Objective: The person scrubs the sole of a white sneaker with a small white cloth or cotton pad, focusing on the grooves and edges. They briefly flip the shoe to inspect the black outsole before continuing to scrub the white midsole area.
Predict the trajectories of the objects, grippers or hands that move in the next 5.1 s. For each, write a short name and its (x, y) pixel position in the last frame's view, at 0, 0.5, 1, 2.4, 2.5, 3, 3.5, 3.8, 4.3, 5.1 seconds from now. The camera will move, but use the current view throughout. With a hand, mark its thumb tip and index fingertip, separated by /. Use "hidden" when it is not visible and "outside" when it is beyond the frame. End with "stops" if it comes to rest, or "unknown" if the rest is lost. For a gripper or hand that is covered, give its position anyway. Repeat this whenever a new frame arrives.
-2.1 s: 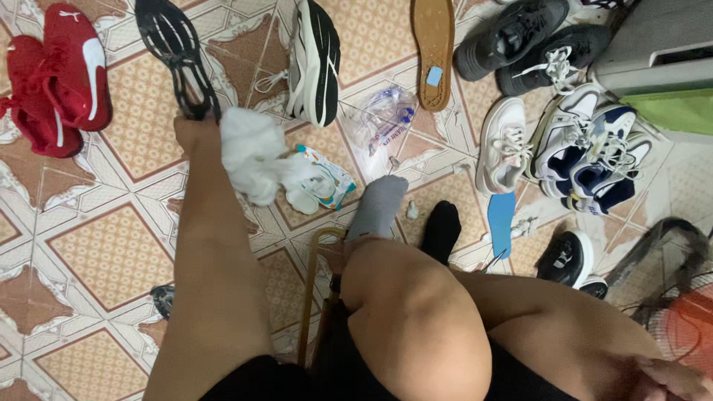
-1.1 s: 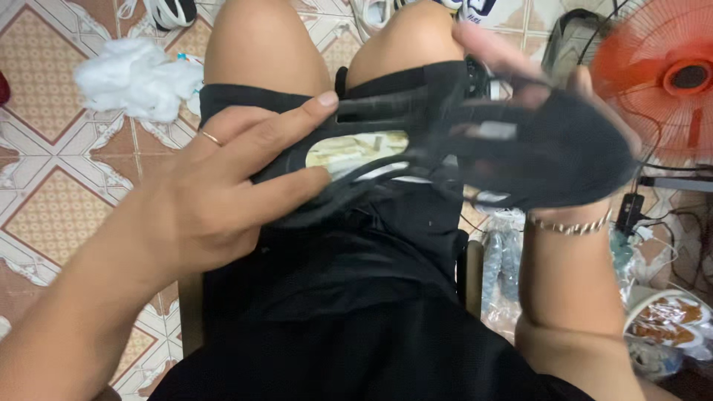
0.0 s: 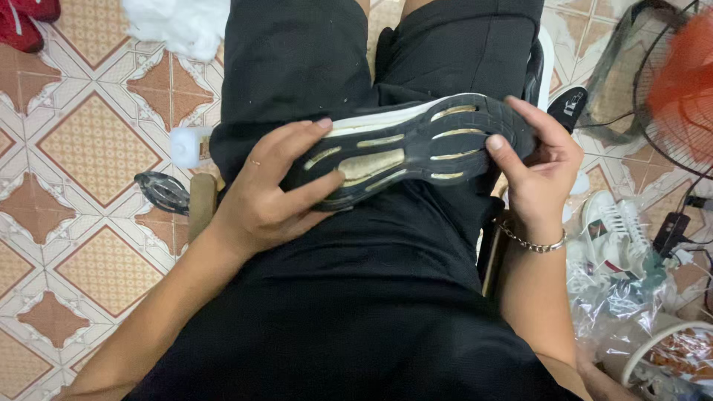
black slotted rubber outsole: (412, 151) (412, 146) (410, 147) (413, 138) (414, 137) (416, 134) (416, 140) (416, 139) (413, 138) (405, 119)
sneaker with glue-stained white sole: (396, 128) (393, 129) (392, 131) (398, 140) (400, 139) (401, 137) (402, 142) (401, 141) (415, 135) (407, 115)
left hand: (344, 209)/(338, 173) (352, 210)/(314, 119) (349, 204)/(322, 119) (359, 192)/(353, 101) (359, 193)/(356, 103) (361, 189)/(364, 97) (361, 191)/(365, 103) (360, 190)/(355, 93) (338, 191)/(315, 115) (330, 161)/(337, 130)
right hand: (487, 140)/(510, 104) (496, 135)/(518, 103) (498, 135)/(511, 106) (459, 177)/(508, 94) (461, 176)/(509, 92) (467, 171)/(505, 92) (461, 183)/(530, 93) (420, 176)/(454, 100) (435, 176)/(464, 104) (433, 164)/(448, 102)

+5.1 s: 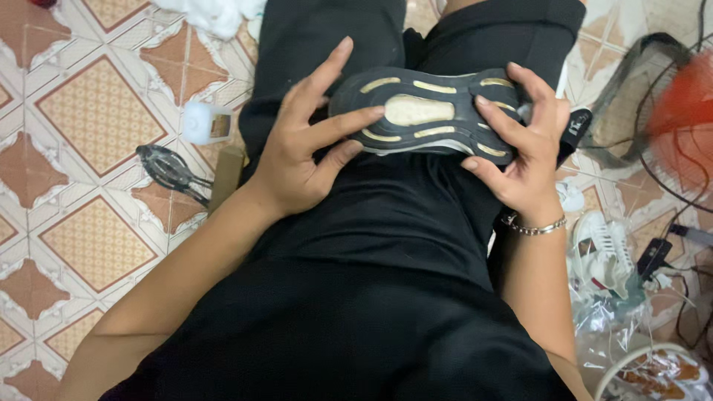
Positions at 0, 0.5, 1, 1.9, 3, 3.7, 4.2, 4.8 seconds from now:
black slotted rubber outsole: (441, 113) (445, 106) (459, 96) (461, 91) (565, 59) (449, 30) stops
sneaker with glue-stained white sole: (432, 113) (431, 136) (441, 125) (445, 120) (457, 123) (447, 135) (446, 146) (445, 149)
small white cotton pad: (524, 111) (532, 111) (545, 123) hidden hidden hidden hidden hidden
left hand: (365, 147)/(380, 115) (356, 132)/(390, 115) (368, 105)/(386, 93) (420, 114)/(418, 104) (407, 170)/(421, 146) (400, 192)/(417, 163) (399, 194)/(418, 159) (399, 169)/(415, 130)
right hand: (460, 161)/(479, 102) (463, 157)/(487, 94) (484, 160)/(499, 130) (479, 135)/(488, 127) (624, 48)/(651, 38) (488, 152)/(503, 150) (531, 134)/(516, 150) (482, 133)/(498, 122)

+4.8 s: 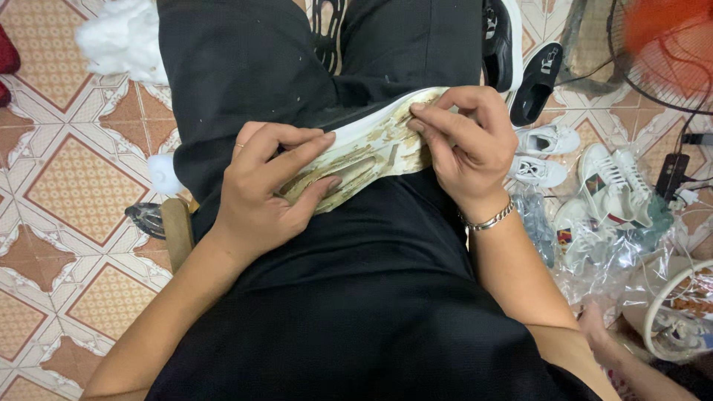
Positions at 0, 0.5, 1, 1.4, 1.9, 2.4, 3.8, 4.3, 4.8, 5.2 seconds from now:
sneaker with glue-stained white sole: (373, 147) (362, 152) (358, 142) (317, 102) (296, 106) (287, 115) (298, 95) (296, 99) (300, 104) (298, 95)
small white cotton pad: hidden hidden hidden hidden (326, 123) (286, 106) (247, 143) (268, 128) (289, 113) (255, 148)
left hand: (333, 180)/(331, 139) (331, 189)/(317, 122) (332, 224)/(296, 109) (313, 189)/(236, 120) (314, 178)/(227, 109) (320, 221)/(241, 119) (312, 182)/(247, 127) (317, 184)/(251, 127) (314, 180)/(247, 126) (313, 182)/(247, 123)
right hand: (413, 119)/(421, 106) (419, 113)/(421, 111) (422, 82)/(429, 89) (387, 127)/(387, 118) (326, 125)/(299, 89) (299, 119)/(291, 102) (276, 140)/(263, 137) (286, 109)/(273, 108) (296, 106)/(289, 106) (281, 143)/(264, 141)

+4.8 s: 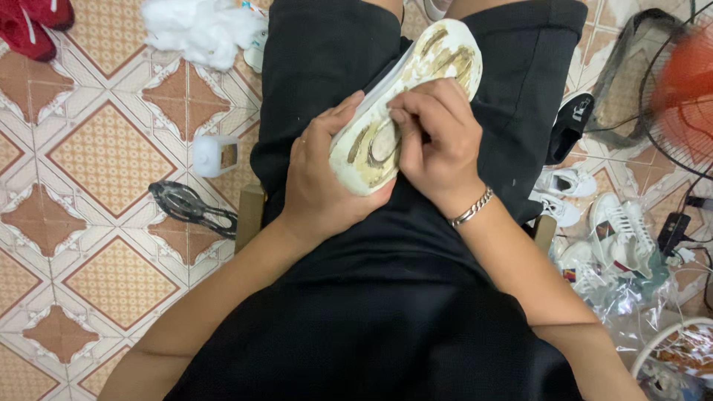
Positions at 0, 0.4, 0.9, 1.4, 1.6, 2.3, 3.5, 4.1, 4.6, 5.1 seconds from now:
small white cotton pad: (392, 109) (357, 137) hidden hidden hidden (410, 107) hidden hidden hidden hidden
right hand: (398, 104)/(397, 103) (379, 136)/(371, 131) (387, 117)/(381, 114) (388, 106)/(384, 99) (395, 129)/(380, 119) (424, 104)/(424, 98) (386, 125)/(389, 117) (389, 123)/(392, 122) (378, 133)/(385, 115) (383, 133)/(390, 130)

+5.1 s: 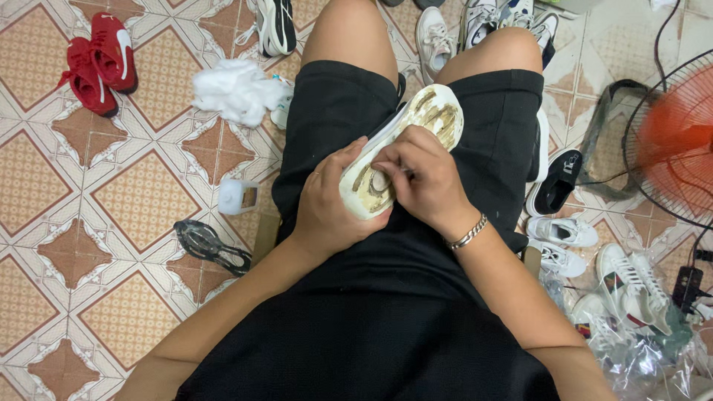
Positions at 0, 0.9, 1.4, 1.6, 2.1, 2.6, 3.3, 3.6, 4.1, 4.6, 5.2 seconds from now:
left hand: (388, 207)/(358, 150) (389, 208)/(361, 148) (391, 202)/(379, 156) (391, 204)/(378, 158) (389, 203)/(347, 156) (388, 202)/(364, 150) (388, 204)/(355, 144) (385, 206)/(355, 142) (385, 204)/(356, 146) (387, 202)/(354, 144) (385, 208)/(354, 139)
right hand: (382, 165)/(387, 162) (384, 167)/(389, 167) (386, 168)/(394, 167) (396, 154)/(399, 151) (378, 168)/(377, 156) (385, 161)/(389, 166) (380, 166)/(383, 157) (376, 157)/(378, 152) (380, 160)/(385, 161) (378, 169)/(383, 156) (378, 162)/(380, 161)

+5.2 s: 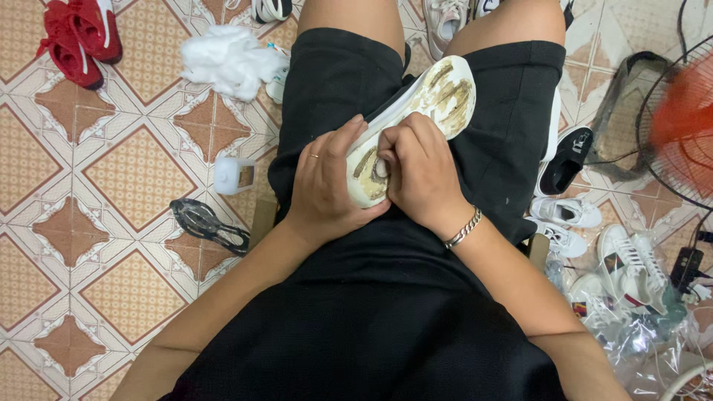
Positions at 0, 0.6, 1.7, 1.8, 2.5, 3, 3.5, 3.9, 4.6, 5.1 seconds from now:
sneaker with glue-stained white sole: (407, 118) (405, 126) (405, 125) (404, 124) (406, 123) (399, 122) (389, 122) (389, 120) (394, 113) (391, 119)
small white cotton pad: hidden hidden hidden hidden hidden (425, 127) (374, 130) hidden hidden hidden
left hand: (390, 195)/(357, 121) (390, 190)/(354, 120) (389, 188)/(352, 117) (390, 188)/(352, 117) (394, 187)/(377, 135) (394, 199)/(339, 119) (385, 186)/(354, 108) (384, 181)/(352, 111) (382, 181)/(351, 114) (382, 181)/(350, 121)
right hand: (382, 146)/(385, 146) (393, 150)/(399, 144) (396, 149)/(400, 150) (397, 150)/(400, 139) (449, 123)/(438, 131) (419, 135)/(441, 107) (379, 129)/(383, 120) (370, 120)/(374, 117) (363, 148)/(363, 145) (376, 120)/(379, 120)

